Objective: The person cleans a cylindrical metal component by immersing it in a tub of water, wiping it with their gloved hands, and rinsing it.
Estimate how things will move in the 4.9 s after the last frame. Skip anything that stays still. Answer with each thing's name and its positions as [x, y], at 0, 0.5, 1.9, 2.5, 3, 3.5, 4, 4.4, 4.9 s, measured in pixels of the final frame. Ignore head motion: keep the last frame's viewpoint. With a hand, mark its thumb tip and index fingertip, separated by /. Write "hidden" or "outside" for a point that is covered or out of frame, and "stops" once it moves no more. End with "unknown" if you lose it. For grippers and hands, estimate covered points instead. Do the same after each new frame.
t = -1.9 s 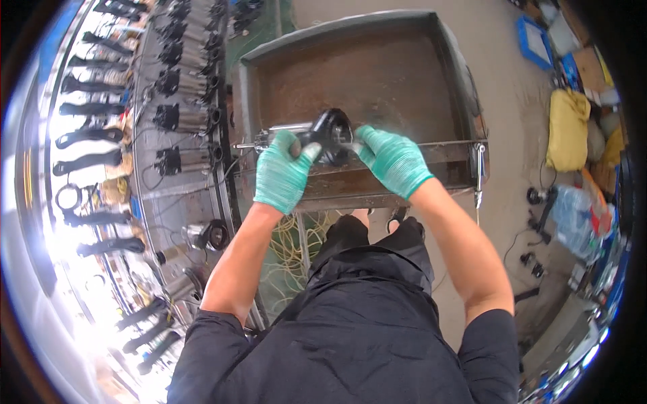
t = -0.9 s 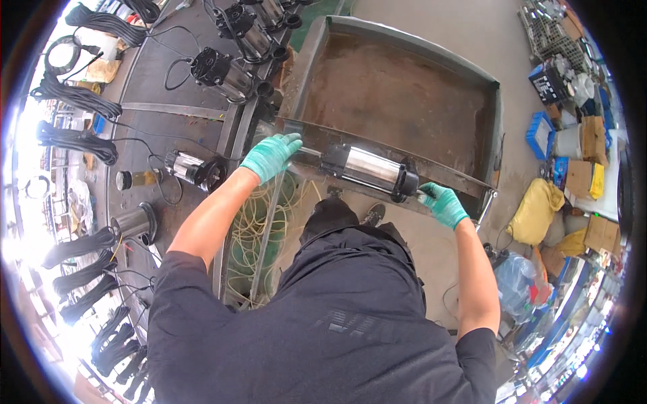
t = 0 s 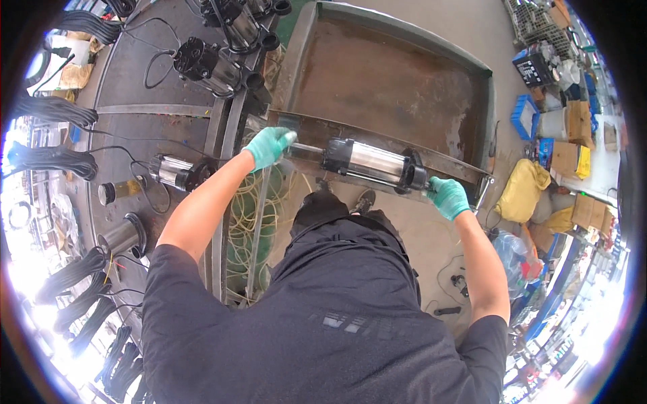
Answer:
steel and black submersible pump: [375, 165] [377, 165] [372, 163] [365, 161] [449, 183] [453, 184] [418, 169] [371, 159] [430, 176]
metal T-handle rod with pointed tip: [431, 187] [433, 186] [426, 182] [418, 182] [454, 204] hidden hidden hidden hidden
metal T-handle rod: [304, 149] [304, 150] [282, 124] stops
left hand: [295, 136]/[296, 132] [296, 137]/[296, 136] [264, 127]/[254, 129] [296, 147]/[290, 148] [384, 172]/[375, 159] [401, 172]/[397, 161] [347, 137]/[336, 134] [300, 135]/[291, 135] [412, 164]/[404, 151]
right hand: [425, 192]/[428, 186] [430, 180]/[424, 192] [422, 190]/[420, 181] [426, 190]/[422, 175] [472, 200]/[477, 195] [461, 196]/[463, 190] [446, 174]/[448, 171] [413, 167]/[425, 161] [435, 181]/[440, 169]

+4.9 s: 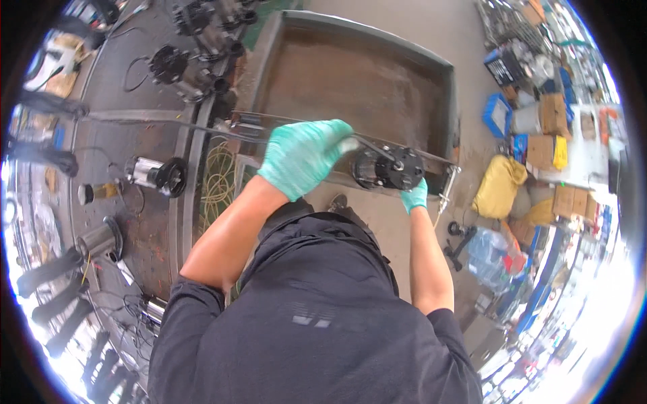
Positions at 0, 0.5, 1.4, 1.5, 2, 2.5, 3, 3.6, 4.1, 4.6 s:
steel and black submersible pump: [389, 168] [236, 142] [161, 137] stops
rusty metal water tub: [354, 101] [354, 101] [354, 101] [354, 101] [346, 105] [351, 85] [355, 63] [360, 60] stops
left hand: [358, 146]/[349, 135] [149, 112]/[141, 110] [197, 125]/[192, 123] [273, 112]/[266, 115] [284, 101]/[275, 115] [291, 70]/[280, 83] [305, 39]/[295, 50] [311, 25]/[302, 37] [307, 26]/[296, 37] [305, 27]/[294, 37]
right hand: [400, 177]/[404, 165] [313, 149]/[301, 133] [316, 123]/[316, 115] [393, 127]/[393, 126] [405, 131]/[408, 137] [410, 101]/[414, 110] [417, 71]/[420, 79] [422, 56]/[424, 63] [418, 56]/[419, 63] [416, 57]/[419, 65]

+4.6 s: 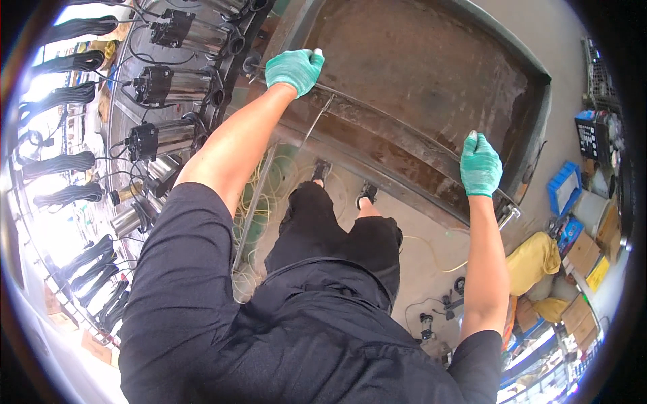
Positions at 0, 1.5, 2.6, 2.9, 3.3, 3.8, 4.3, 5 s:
steel and black submersible pump: [164, 138] [216, 156] [350, 124] [344, 119] [336, 115] [338, 114] [339, 117] [343, 121]
rusty metal water tub: [404, 96] [422, 83] stops
metal T-handle rod with pointed tip: hidden hidden hidden hidden [451, 198] [406, 170] [403, 165] [407, 172]
left hand: [320, 51]/[309, 61] [119, 149]/[140, 166] [317, 131]/[300, 103] [312, 128]/[294, 101] [308, 126]/[291, 101] [306, 124]/[293, 103] [309, 129]/[293, 103] [312, 131]/[294, 104]
right hand: [473, 132]/[474, 141] [275, 166]/[282, 139] [471, 221]/[484, 229] [474, 223]/[488, 228] [451, 216]/[454, 205] [414, 176]/[413, 169] [417, 162]/[418, 167] [427, 164]/[412, 173]

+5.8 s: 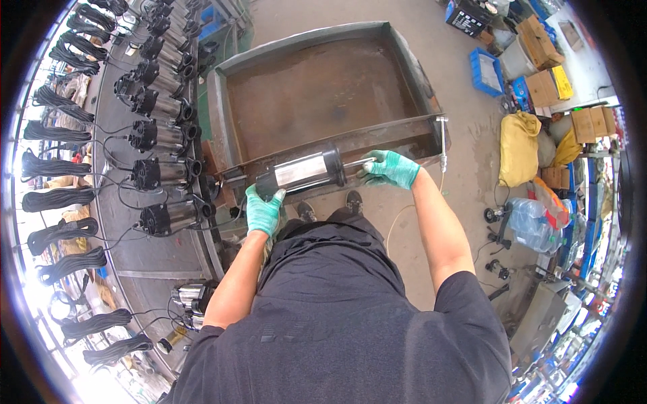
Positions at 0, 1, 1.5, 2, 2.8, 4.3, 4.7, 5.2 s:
left hand: [283, 190]/[261, 183] [283, 192]/[259, 184] [283, 193]/[260, 185] [279, 190]/[259, 184] [276, 190]/[257, 186] [281, 191]/[261, 187] [258, 187]/[251, 186] [232, 178]/[230, 169]
right hand: [367, 151]/[363, 162] [364, 169]/[359, 151] [364, 170]/[361, 149] [355, 158]/[361, 166] [406, 126]/[409, 130] [438, 130]/[444, 127] [442, 119]/[451, 117] [331, 141]/[335, 130]

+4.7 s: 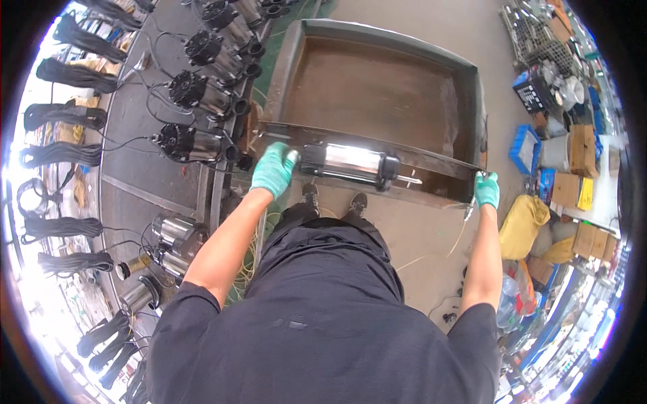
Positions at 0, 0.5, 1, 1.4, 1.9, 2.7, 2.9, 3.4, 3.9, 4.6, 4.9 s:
metal T-handle rod: [275, 135] [279, 132] [279, 142] [286, 153] [287, 154] [286, 152] [289, 153] [284, 151] stops
left hand: [294, 152]/[285, 148] [269, 131]/[270, 122] [273, 137]/[272, 134] [280, 146]/[283, 146] [281, 142]/[288, 152] [282, 155]/[288, 143] [282, 156]/[285, 141] [274, 149]/[281, 140] [268, 142]/[265, 150] [267, 135]/[272, 140] [267, 137]/[269, 145]
right hand: [480, 173]/[488, 175] [388, 145]/[395, 136] [394, 144]/[396, 140] [395, 145]/[399, 141] [396, 145]/[398, 142] [396, 144]/[397, 142] [397, 146]/[399, 144] [381, 139]/[384, 141] [375, 137]/[380, 139] stops

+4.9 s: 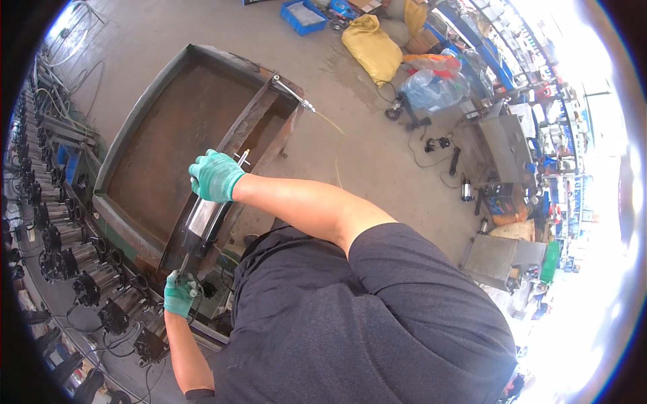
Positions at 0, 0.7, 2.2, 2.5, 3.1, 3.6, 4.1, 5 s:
steel and black submersible pump: [205, 212] hidden [210, 211] [210, 211] [210, 211] [219, 211] stops
metal air nozzle with yellow hose: [294, 93] [294, 93] [294, 93] [291, 96] [195, 260] [213, 295] [206, 297] [204, 297]
left hand: [176, 270]/[184, 270] [190, 279]/[186, 281] [179, 282]/[169, 275] [184, 299]/[172, 296] [171, 265]/[168, 255] [171, 280]/[180, 279] [175, 273]/[184, 274] [171, 277]/[182, 275]

